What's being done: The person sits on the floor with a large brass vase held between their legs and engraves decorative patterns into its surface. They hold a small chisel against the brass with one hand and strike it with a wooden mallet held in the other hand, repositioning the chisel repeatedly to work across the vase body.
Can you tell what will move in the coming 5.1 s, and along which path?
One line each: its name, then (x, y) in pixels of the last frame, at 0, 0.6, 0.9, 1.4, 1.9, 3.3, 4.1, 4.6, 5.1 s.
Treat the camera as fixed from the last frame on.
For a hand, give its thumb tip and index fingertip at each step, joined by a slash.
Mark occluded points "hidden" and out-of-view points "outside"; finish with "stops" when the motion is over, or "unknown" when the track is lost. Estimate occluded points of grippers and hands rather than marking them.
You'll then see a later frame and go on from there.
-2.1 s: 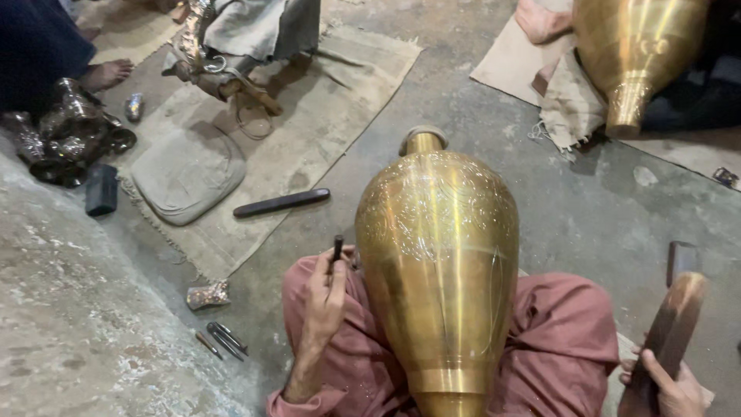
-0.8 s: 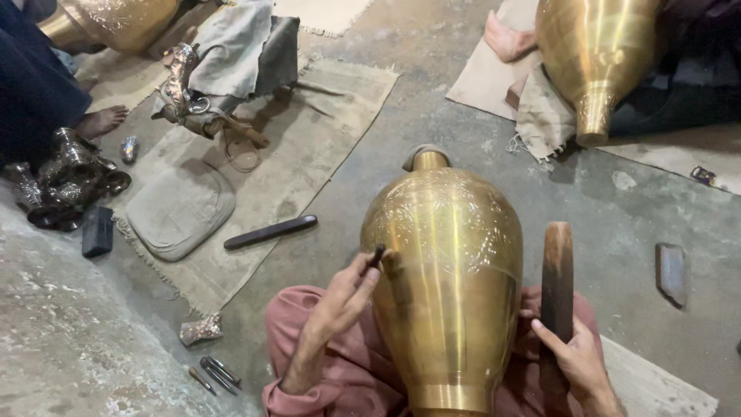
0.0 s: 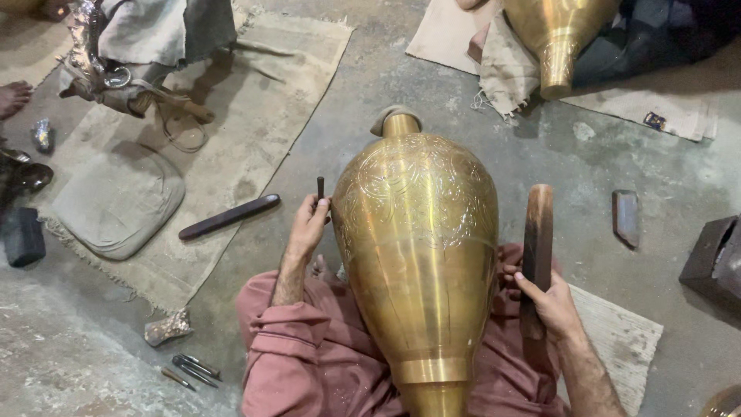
large engraved brass vase: (418, 255) (415, 253) (419, 254) (406, 265) (404, 259) stops
small dark metal chisel: (321, 192) (330, 189) (332, 189) (281, 201) (384, 272) (463, 286) (472, 290) (478, 291) (480, 296)
wooden mallet stick with pale tip: (536, 259) (506, 236) (510, 235) (498, 248) (566, 271) (508, 244) (541, 248) (559, 250) (550, 257)
left hand: (331, 187)/(337, 188) (339, 180)/(347, 183) (340, 180)/(348, 184) (289, 186)/(293, 183) (393, 296)/(395, 275) (453, 312)/(460, 276) (459, 315)/(470, 280) (464, 319)/(477, 284) (466, 322)/(482, 287)
right hand: (518, 272)/(516, 263) (496, 236)/(485, 235) (497, 235)/(484, 236) (485, 249)/(477, 250) (540, 303)/(554, 275) (507, 277)/(506, 262) (515, 272)/(515, 254) (518, 279)/(516, 257) (520, 282)/(522, 268)

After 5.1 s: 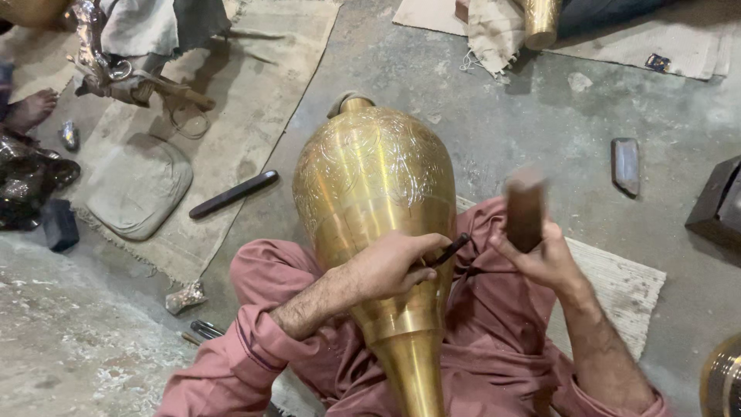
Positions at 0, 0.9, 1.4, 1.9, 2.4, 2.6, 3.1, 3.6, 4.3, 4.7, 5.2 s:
small dark metal chisel: (448, 253) (455, 266) (459, 270) (456, 279) (454, 287) (454, 289) (458, 290) (338, 266) (363, 259) (363, 264) (360, 258)
wooden mallet stick with pale tip: (524, 213) (570, 236) (542, 260) (512, 274) (513, 284) (509, 286) (524, 283) (542, 203) (390, 171) (330, 202) (329, 182)
left hand: (434, 277)/(450, 243) (431, 286)/(455, 258) (433, 291)/(460, 265) (431, 295)/(460, 271) (419, 302)/(461, 277) (419, 302)/(457, 284) (418, 297)/(464, 281) (360, 283)/(348, 264) (377, 281)/(369, 252) (376, 281)/(365, 250) (374, 274)/(364, 244)
right hand: (495, 240)/(498, 225) (511, 256)/(514, 248) (519, 280)/(526, 262) (513, 282)/(525, 266) (509, 289)/(531, 271) (506, 286)/(525, 271) (503, 288)/(513, 280) (509, 246)/(517, 232) (434, 205)/(431, 179) (388, 210)/(374, 180) (390, 214)/(380, 184)

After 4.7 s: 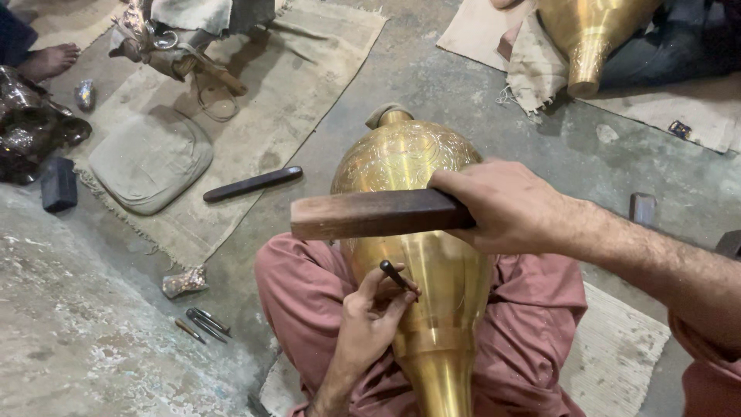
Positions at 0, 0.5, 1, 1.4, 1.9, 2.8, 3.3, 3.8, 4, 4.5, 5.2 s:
small dark metal chisel: (397, 278) (396, 272) (394, 266) (392, 265) (385, 271) (387, 283) (389, 287) (392, 290) stops
wooden mallet stick with pale tip: (388, 213) (391, 193) (388, 199) (389, 219) (392, 220) (402, 237) (401, 241) (402, 244) (402, 251) (405, 258) (370, 254)
left hand: (408, 297)/(401, 265) (408, 290)/(401, 258) (406, 287)/(402, 258) (404, 289)/(399, 260) (405, 290)/(393, 266) (404, 297)/(388, 275) (407, 300)/(395, 285) (409, 301)/(397, 290) (410, 302)/(399, 293) (414, 305)/(402, 292) (414, 305)/(406, 292)
right hand: (446, 230)/(437, 199) (447, 235)/(442, 204) (446, 225)/(441, 201) (440, 217)/(429, 201) (426, 221)/(407, 205) (416, 228)/(408, 217) (416, 236)/(410, 225) (418, 237)/(411, 228) (415, 238)/(408, 227) (410, 247)/(403, 228) (427, 247)/(415, 235)

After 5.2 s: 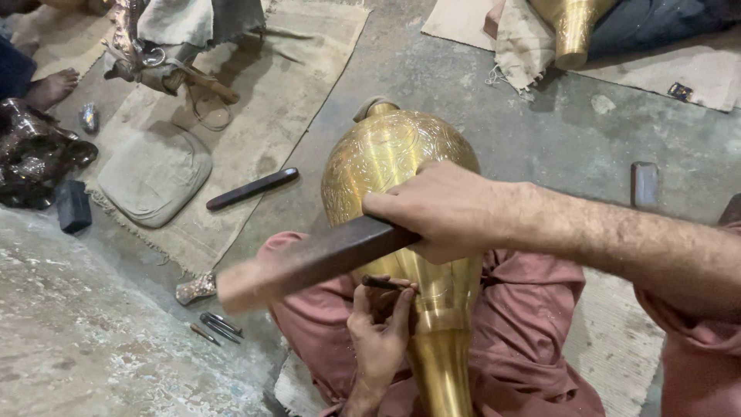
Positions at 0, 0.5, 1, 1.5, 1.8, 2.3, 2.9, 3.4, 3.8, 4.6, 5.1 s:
small dark metal chisel: (384, 284) (382, 289) (389, 296) (399, 294) (404, 293) (385, 252) (477, 284) (477, 302) (469, 306) (473, 311) (468, 316)
wooden mallet stick with pale tip: (353, 246) (359, 258) (363, 273) (390, 277) (383, 276) (539, 225) (562, 277) (552, 309) (524, 322) (582, 331) (597, 350)
left hand: (407, 292)/(398, 281) (408, 297)/(395, 288) (414, 299)/(397, 288) (420, 296)/(409, 291) (422, 297)/(412, 288) (400, 271)/(393, 244) (440, 299)/(478, 275) (442, 311)/(479, 295) (429, 306)/(475, 299) (436, 307)/(477, 306) (434, 313)/(474, 313)
right hand: (409, 234)/(396, 223) (400, 248)/(396, 230) (401, 259)/(391, 245) (410, 259)/(397, 247) (415, 257)/(401, 246) (487, 263)/(493, 230) (524, 305)/(536, 289) (529, 315)/(545, 302) (534, 323)/(547, 314) (538, 317)/(556, 311) (533, 324)/(552, 315)

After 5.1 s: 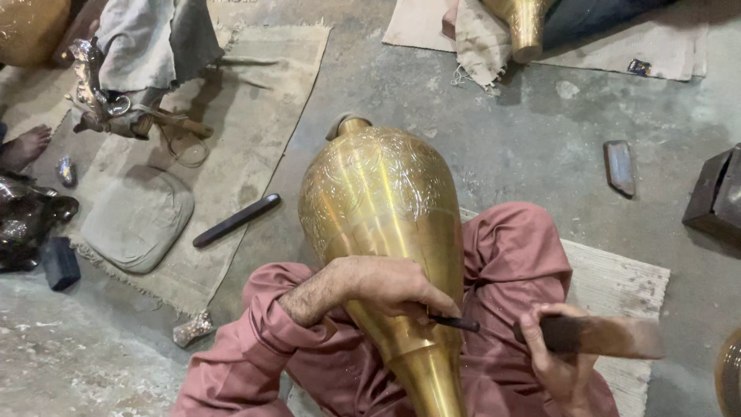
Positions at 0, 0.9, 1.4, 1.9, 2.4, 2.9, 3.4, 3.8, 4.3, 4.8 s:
small dark metal chisel: (455, 322) (425, 253) (426, 265) (411, 271) (403, 273) (330, 288) (365, 282) (370, 272) stops
wooden mallet stick with pale tip: (588, 336) (529, 245) (477, 236) (444, 217) (450, 235) (531, 220) (433, 188) (359, 191) (345, 217) (360, 236)
left hand: (422, 324)/(461, 318) (426, 279)/(425, 247) (425, 288)/(424, 256) (414, 296)/(407, 274) (401, 294)/(396, 275) (352, 304)/(339, 285) (385, 299)/(369, 273) (387, 291)/(370, 265) (386, 293)/(374, 269) (389, 289)/(380, 271)
right hand: (523, 318)/(540, 307) (506, 286)/(513, 263) (502, 265)/(501, 244) (481, 237)/(470, 217) (491, 238)/(478, 220) (514, 245)/(516, 240) (468, 217)/(466, 187) (407, 215)/(395, 181) (403, 218)/(398, 199) (401, 220)/(387, 200)

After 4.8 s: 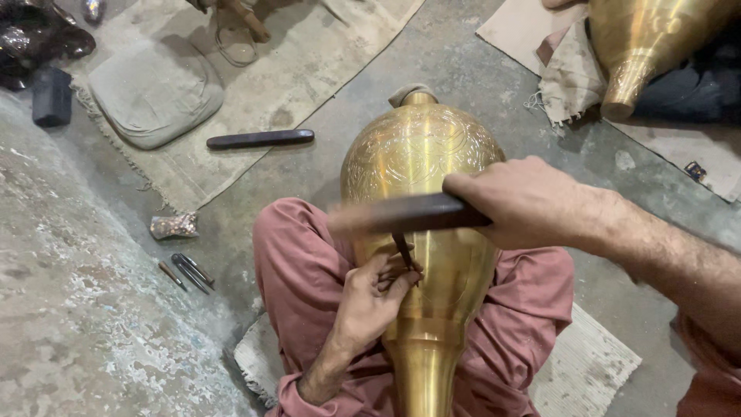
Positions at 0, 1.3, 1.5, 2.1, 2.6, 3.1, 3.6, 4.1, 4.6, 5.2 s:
small dark metal chisel: (404, 251) (399, 261) (398, 264) (397, 271) (398, 280) (398, 287) hidden hidden hidden hidden
wooden mallet stick with pale tip: (417, 213) (375, 190) (374, 189) (422, 220) (403, 228) (386, 234) (378, 283) (411, 276) (409, 287) (430, 287)
left hand: (414, 275)/(412, 254) (411, 284)/(403, 255) (415, 285)/(404, 257) (415, 288)/(404, 271) (418, 294)/(406, 274) (420, 299)/(410, 286) (420, 309)/(406, 294) (419, 316)/(407, 302) stops
right hand: (466, 216)/(460, 191) (439, 213)/(437, 199) (438, 217)/(437, 198) (443, 212)/(436, 202) (442, 224)/(438, 209) (453, 231)/(445, 221) (442, 272)/(430, 255) (452, 274)/(439, 247) (443, 280)/(438, 253) (446, 278)/(450, 256)

